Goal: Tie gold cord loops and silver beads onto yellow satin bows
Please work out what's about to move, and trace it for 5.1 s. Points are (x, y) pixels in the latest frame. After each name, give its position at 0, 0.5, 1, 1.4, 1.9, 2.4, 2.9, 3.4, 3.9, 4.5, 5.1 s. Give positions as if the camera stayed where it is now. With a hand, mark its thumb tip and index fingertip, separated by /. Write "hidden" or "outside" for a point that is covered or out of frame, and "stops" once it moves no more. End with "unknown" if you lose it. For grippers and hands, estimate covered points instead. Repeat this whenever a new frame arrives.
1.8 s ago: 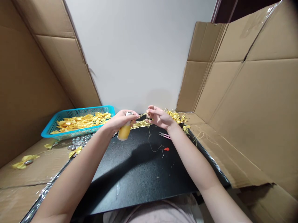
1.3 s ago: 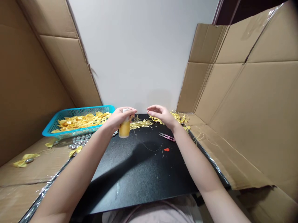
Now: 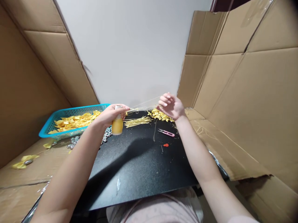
yellow thread spool: (117, 123) (103, 120) (99, 121) (99, 121) (115, 127) (114, 121) (123, 125) (128, 124) (136, 137) (131, 118) (146, 130)
left hand: (131, 112)/(127, 111) (116, 106)/(110, 107) (113, 107)/(107, 108) (111, 106)/(106, 107) (131, 116)/(130, 119) (122, 102)/(119, 108) (129, 113)/(128, 111) (135, 113)/(135, 112) (143, 140)/(155, 131) (135, 110)/(139, 108) (150, 136)/(153, 132)
right hand: (166, 91)/(169, 100) (165, 103)/(170, 105) (167, 98)/(166, 103) (166, 101)/(163, 107) (167, 89)/(165, 95) unknown

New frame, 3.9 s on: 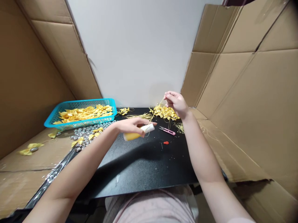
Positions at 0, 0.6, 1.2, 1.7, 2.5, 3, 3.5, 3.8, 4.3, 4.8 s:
yellow thread spool: (137, 133) (133, 113) (147, 127) (128, 111) (117, 108) (106, 105) (116, 111) (115, 110) (120, 113) (127, 124)
left hand: (144, 136)/(156, 128) (138, 106)/(141, 104) (151, 133)/(154, 128) (136, 107)/(133, 103) (126, 103)/(122, 99) (118, 96)/(120, 94) (127, 103)/(126, 99) (127, 102)/(126, 98) (128, 102)/(132, 103) (138, 116)/(142, 113)
right hand: (163, 91)/(166, 100) (160, 107)/(163, 112) (155, 102)/(157, 108) (151, 113)/(154, 118) (163, 112)/(164, 117) (166, 105)/(163, 109) (167, 104)/(165, 109) (177, 91)/(170, 96) (180, 84)/(167, 90) (181, 83)/(166, 87)

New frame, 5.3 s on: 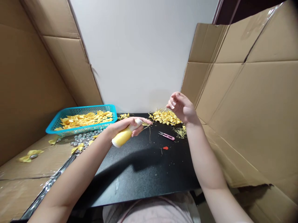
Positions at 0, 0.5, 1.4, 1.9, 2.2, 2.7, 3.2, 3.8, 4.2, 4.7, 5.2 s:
yellow thread spool: (126, 134) (127, 131) (126, 121) (131, 125) (127, 123) (127, 117) (130, 119) (130, 118) (127, 119) (126, 118) (133, 123)
left hand: (138, 126)/(151, 125) (135, 124)/(145, 125) (130, 112)/(134, 109) (135, 116)/(138, 115) (133, 113)/(136, 111) (131, 106)/(135, 104) (133, 107)/(137, 107) (133, 106)/(137, 107) (131, 105)/(135, 106) (130, 104)/(134, 106) (138, 113)/(137, 115)
right hand: (177, 90)/(166, 94) (181, 90)/(178, 95) (179, 103)/(180, 104) (139, 121)/(143, 122) (157, 109)/(161, 113) (171, 114)/(173, 117) (170, 113)/(171, 112) (146, 115)/(152, 119) (172, 100)/(177, 106) (205, 91)/(206, 100) (199, 91)/(201, 99)

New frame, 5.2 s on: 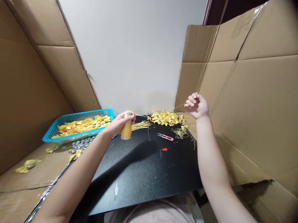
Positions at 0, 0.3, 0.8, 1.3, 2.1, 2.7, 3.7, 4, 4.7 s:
yellow thread spool: (127, 127) (136, 129) (132, 130) (128, 132) stops
left hand: (135, 116)/(134, 118) (140, 122)/(138, 122) (138, 128)/(134, 125) (132, 118)/(129, 116) (147, 136)/(142, 143) (105, 137)/(97, 147) (85, 140)/(82, 147) unknown
right hand: (194, 91)/(197, 99) (194, 90)/(197, 98) (203, 84)/(206, 96) (193, 87)/(197, 97) (186, 88)/(189, 97) (176, 99)/(179, 104) (178, 105)/(181, 106) (179, 106)/(181, 107) (184, 107)/(186, 108)

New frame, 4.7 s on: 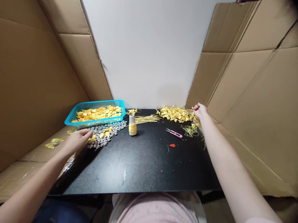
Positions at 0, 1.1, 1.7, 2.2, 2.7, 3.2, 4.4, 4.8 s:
yellow thread spool: (133, 126) (133, 126) (133, 126) (132, 124) (125, 103) (141, 106) (142, 122) (134, 122)
left hand: (93, 133)/(89, 139) (94, 139)/(93, 143) (125, 107)/(129, 107) (136, 130)/(135, 125) (127, 109)/(126, 104) (140, 112)/(141, 105) (142, 127)/(142, 121) (135, 127)/(134, 122)
right hand: (197, 103)/(200, 105) (203, 103)/(207, 106) (150, 71)/(153, 76) (134, 128)/(137, 131) (170, 158)/(175, 162) (149, 115)/(148, 119) (156, 138)/(159, 145) (175, 151)/(179, 158)

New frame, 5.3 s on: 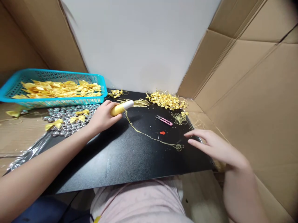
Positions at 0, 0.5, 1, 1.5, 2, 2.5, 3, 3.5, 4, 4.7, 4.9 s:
yellow thread spool: (121, 108) (138, 122) (138, 126) (137, 126) (135, 125) (131, 119) (123, 111) (117, 107) (108, 99) (115, 106) (113, 105)
left hand: (121, 114)/(121, 108) (136, 130)/(134, 115) (139, 132)/(138, 124) (139, 131)/(137, 124) (137, 129)/(135, 123) (131, 118)/(129, 117) (121, 111)/(124, 111) (115, 105)/(116, 107) (108, 101)/(109, 101) (112, 107)/(118, 104) (112, 105)/(119, 106)
right hand: (186, 140)/(183, 139) (138, 127)/(140, 135) (148, 129)/(150, 136) (145, 131)/(144, 133) (158, 123)/(158, 127) (173, 115)/(172, 119) (162, 118)/(157, 118) (157, 124)/(156, 130) (189, 106)/(187, 117) (122, 110)/(127, 115) (138, 100)/(142, 109)

